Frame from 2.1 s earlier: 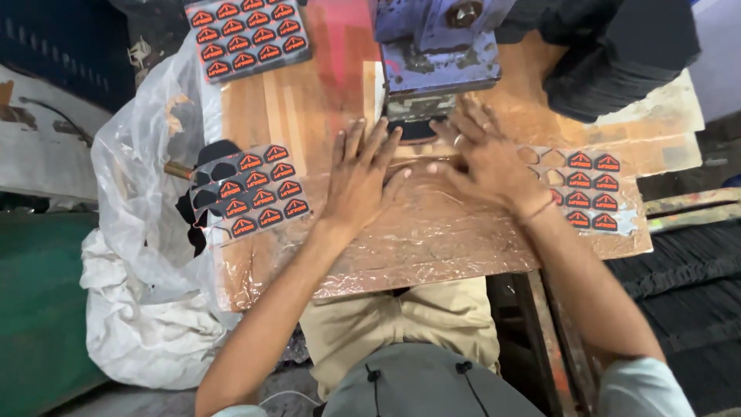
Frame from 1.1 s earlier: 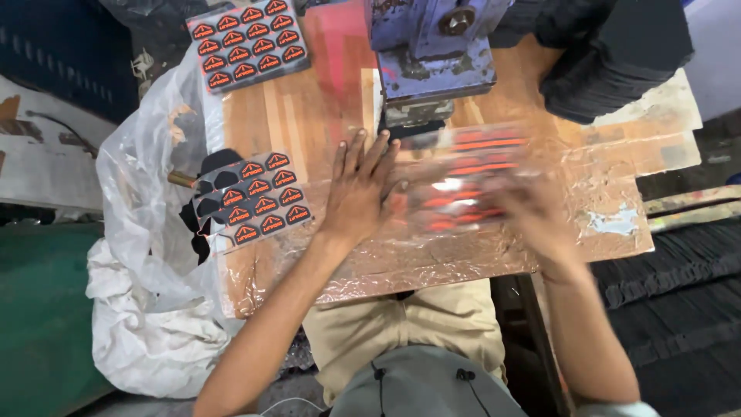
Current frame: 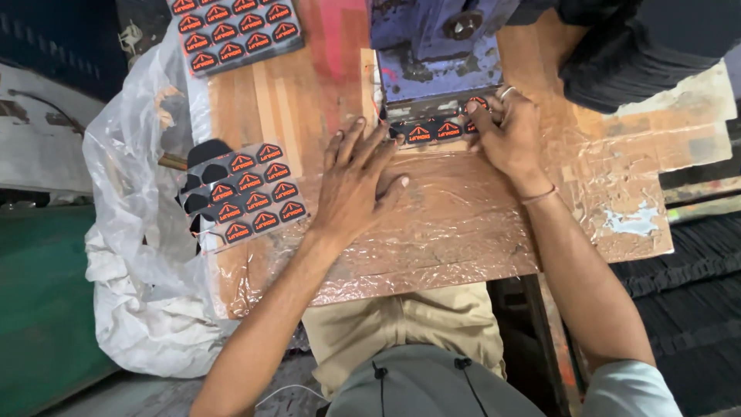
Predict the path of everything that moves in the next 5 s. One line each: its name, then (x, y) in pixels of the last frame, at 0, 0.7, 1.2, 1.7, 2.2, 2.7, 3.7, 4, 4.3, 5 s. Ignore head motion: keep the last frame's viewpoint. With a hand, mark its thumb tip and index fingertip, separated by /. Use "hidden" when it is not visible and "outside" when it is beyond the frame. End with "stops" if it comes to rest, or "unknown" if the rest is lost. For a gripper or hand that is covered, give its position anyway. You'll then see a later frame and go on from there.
clear sheet of orange logo patches: (243, 195) (254, 196) (408, 224) (448, 255) (483, 282) (554, 196) (591, 217) (591, 217) (591, 217) (608, 214)
clear sheet of orange logo patches: (435, 126) (447, 120) (447, 120) (447, 120) (447, 120) (447, 120) (235, 192) (223, 192) stops
black fabric piece: (210, 168) (212, 175) (289, 193) (414, 221) (270, 209) hidden hidden hidden hidden hidden
black fabric piece: (417, 132) (417, 132) (417, 132) (417, 132) (417, 132) (417, 132) (200, 198) (191, 200) stops
black fabric piece: hidden hidden hidden hidden hidden hidden (446, 183) (411, 138) (411, 125) (410, 130)
left hand: (406, 179)/(397, 136) (244, 198)/(197, 183) unknown
right hand: (471, 104)/(475, 106) (524, 196)/(522, 180) (416, 223)/(418, 194) (440, 239)/(433, 224) (519, 257)/(518, 255) (592, 182)/(605, 163) (502, 241)/(495, 213) (420, 211)/(432, 155) (430, 172)/(431, 123) (652, 229)/(656, 229)

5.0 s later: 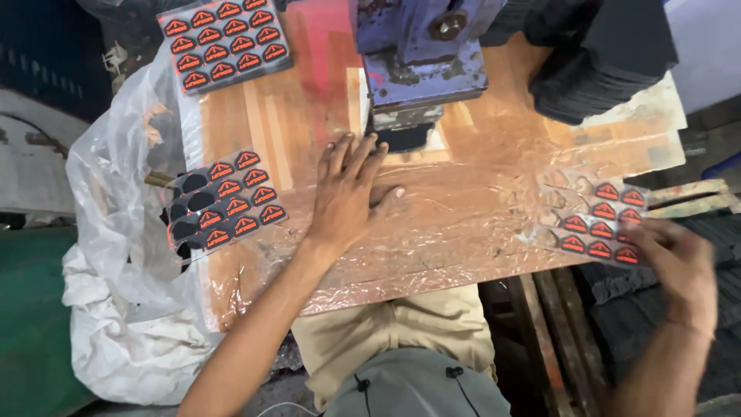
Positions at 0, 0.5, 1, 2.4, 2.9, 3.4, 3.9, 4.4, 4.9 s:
clear sheet of orange logo patches: (588, 218) (424, 168) (430, 133) (439, 138) (439, 138) (439, 138) (439, 138) (434, 130) (350, 176)
clear sheet of orange logo patches: (226, 203) (226, 203) (226, 203) (253, 243) (343, 284) (556, 220) (540, 177) (565, 192) (565, 192)
black fabric piece: (195, 210) (195, 210) (195, 210) (217, 245) (366, 191) (359, 189) (176, 219) hidden hidden
black fabric piece: (403, 138) (403, 138) (403, 138) (403, 138) (403, 138) (403, 138) (403, 138) (411, 137) (318, 169)
left hand: (402, 192)/(381, 146) (394, 207)/(389, 143) (403, 182)/(388, 138) (240, 260)/(208, 240) (366, 208)/(333, 173) (363, 229)/(320, 155) (169, 239)/(138, 229) (397, 134)/(349, 77) (332, 198)/(292, 133)
right hand: (628, 232)/(631, 231) (467, 174)/(463, 144) (469, 119)/(468, 105) (476, 236)/(487, 194) (395, 252)/(396, 246) (573, 223)/(569, 222) (588, 197)/(577, 196) (626, 186)/(655, 166) (654, 90)/(670, 58)

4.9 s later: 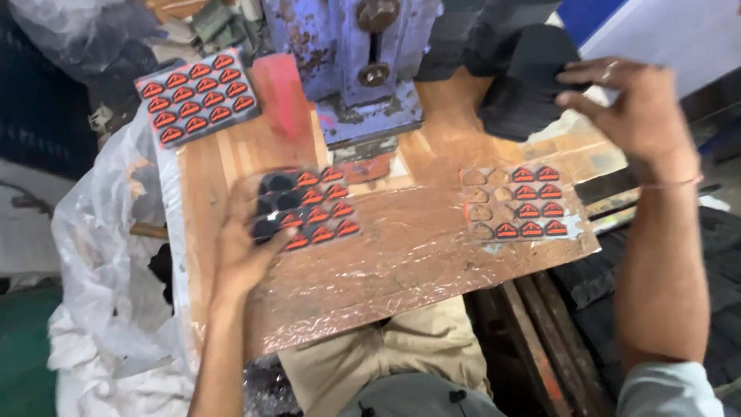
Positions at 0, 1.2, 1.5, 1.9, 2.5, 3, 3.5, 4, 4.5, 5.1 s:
clear sheet of orange logo patches: (307, 210) (205, 242) (205, 242) (205, 242) (205, 242) (205, 242) (205, 242) (197, 253) (358, 245) (405, 375)
clear sheet of orange logo patches: (514, 204) (514, 204) (514, 204) (528, 213) hidden hidden hidden (399, 150) stops
black fabric piece: (278, 206) (174, 248) (174, 248) (174, 248) (174, 248) (174, 248) (174, 248) (168, 259) (339, 227) (350, 245)
black fabric piece: (542, 58) (362, 167) stops
left hand: (294, 232)/(250, 176) (359, 213)/(345, 173) (357, 208)/(342, 173) (355, 215)/(343, 179) (357, 207)/(345, 170) (360, 208)/(342, 169) (359, 207)/(344, 169) (188, 273)/(158, 263) (328, 267)/(293, 222) (361, 204)/(344, 238)
right hand: (559, 105)/(565, 77) (379, 206)/(379, 164) (489, 204)/(556, 166) (538, 220)/(549, 185) (407, 126)/(405, 140) (404, 135)/(402, 144) (408, 136)/(405, 140) (460, 213)/(457, 189) (388, 238)/(384, 224) (445, 337)/(424, 336)

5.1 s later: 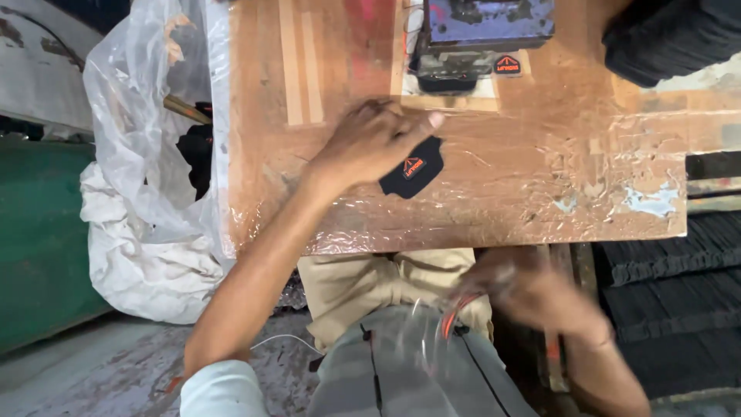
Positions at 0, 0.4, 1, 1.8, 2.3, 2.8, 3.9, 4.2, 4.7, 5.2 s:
clear sheet of orange logo patches: (449, 315) (558, 154) (632, 164) (632, 164) (632, 164) (632, 164) (460, 98) (483, 51) (494, 59) (499, 60)
clear sheet of orange logo patches: (498, 66) (498, 66) (488, 54) (251, 122) (251, 116) stops
black fabric piece: (412, 167) (237, 127) hidden hidden hidden hidden hidden hidden hidden hidden
black fabric piece: (446, 85) (446, 85) (446, 75) (234, 147) stops
black fabric piece: hidden hidden hidden (461, 140) (450, 71) (449, 69) (448, 76) stops
left hand: (441, 121)/(402, 158) (300, 136)/(295, 112) (452, 63)/(426, 10) (246, 179)/(146, 89) (432, 122)/(424, 63) (433, 125)/(423, 68) (426, 130)/(434, 82) (435, 121)/(428, 77) (437, 122)/(424, 66) (404, 133)/(396, 89)
right hand: (492, 286)/(470, 280) (603, 156)/(618, 140) (690, 155)/outside (458, 233)/(479, 177) (460, 127)/(474, 67) (461, 120)/(474, 71) (504, 111)/(501, 78) (517, 42)/(514, 45) (513, 43)/(516, 52) (528, 73)/(530, 48)

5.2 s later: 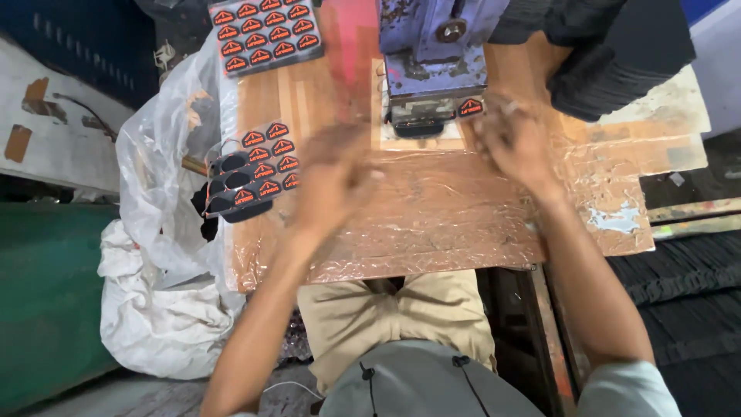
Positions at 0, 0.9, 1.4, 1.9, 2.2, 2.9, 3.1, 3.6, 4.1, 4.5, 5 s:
clear sheet of orange logo patches: (461, 110) (461, 110) (461, 110) (461, 110) (450, 107) (313, 157) (260, 172) stops
clear sheet of orange logo patches: (251, 171) (391, 200) (485, 257) (530, 170) (574, 188) (570, 185) (570, 185) (570, 185) (570, 185) (543, 193) (415, 139)
black fabric piece: (239, 193) (379, 182) (386, 197) (170, 194) hidden hidden hidden hidden hidden hidden hidden
black fabric piece: (418, 129) (418, 129) (418, 129) (418, 129) (423, 126) (292, 178) (242, 197) stops
black fabric piece: hidden hidden hidden hidden hidden (651, 33) (440, 181) (421, 126) stops
left hand: (381, 176)/(371, 141) (362, 169)/(354, 145) (410, 192)/(402, 186) (330, 174)/(309, 137) (421, 121)/(407, 79) (301, 206)/(264, 135) (251, 223)/(189, 153) (408, 167)/(402, 123) (408, 168)/(399, 128) (406, 171)/(398, 129) (396, 165)/(401, 121)
right hand: (485, 123)/(484, 103) (438, 185)/(411, 173) (502, 261)/(503, 260) (567, 187)/(571, 185) (607, 202)/(616, 195) (697, 80)/(703, 67) (450, 250)/(455, 208) (436, 165)/(441, 121) (560, 180)/(641, 151) (561, 180)/(558, 179) (457, 143)/(462, 109)

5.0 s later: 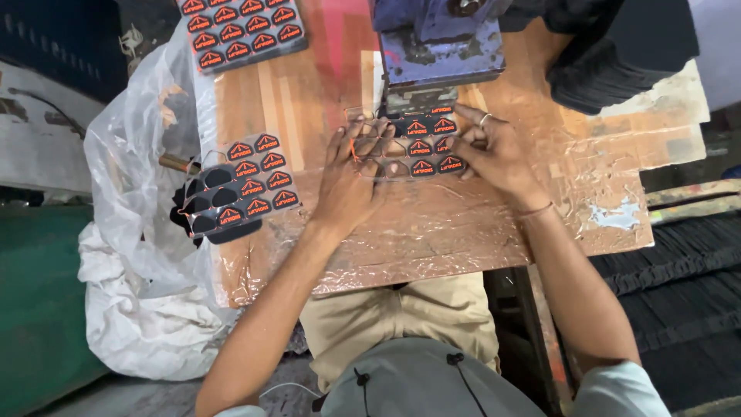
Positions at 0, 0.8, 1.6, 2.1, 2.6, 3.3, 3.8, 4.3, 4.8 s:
clear sheet of orange logo patches: (241, 185) (241, 185) (383, 211) (494, 304) (517, 178) (555, 199) stops
clear sheet of orange logo patches: (405, 142) (405, 151) (403, 150) (403, 150) (403, 150) (413, 144) (332, 182) (237, 227) (237, 227)
black fabric piece: (225, 212) (225, 212) (381, 212) (388, 220) hidden hidden hidden hidden hidden
black fabric piece: hidden hidden hidden hidden hidden hidden (612, 75) (394, 140) (404, 134)
left hand: (386, 173)/(390, 126) (390, 172)/(393, 136) (385, 201)/(360, 184) (409, 205)/(398, 198) (258, 179)/(231, 144) (396, 126)/(383, 82) unknown
right hand: (450, 147)/(455, 110) (449, 152)/(453, 113) (418, 207)/(410, 191) (492, 324)/(473, 295) (557, 186)/(561, 177) (653, 88)/(688, 42) (614, 139)/(628, 110) (406, 202)/(419, 145) (420, 180)/(425, 137)

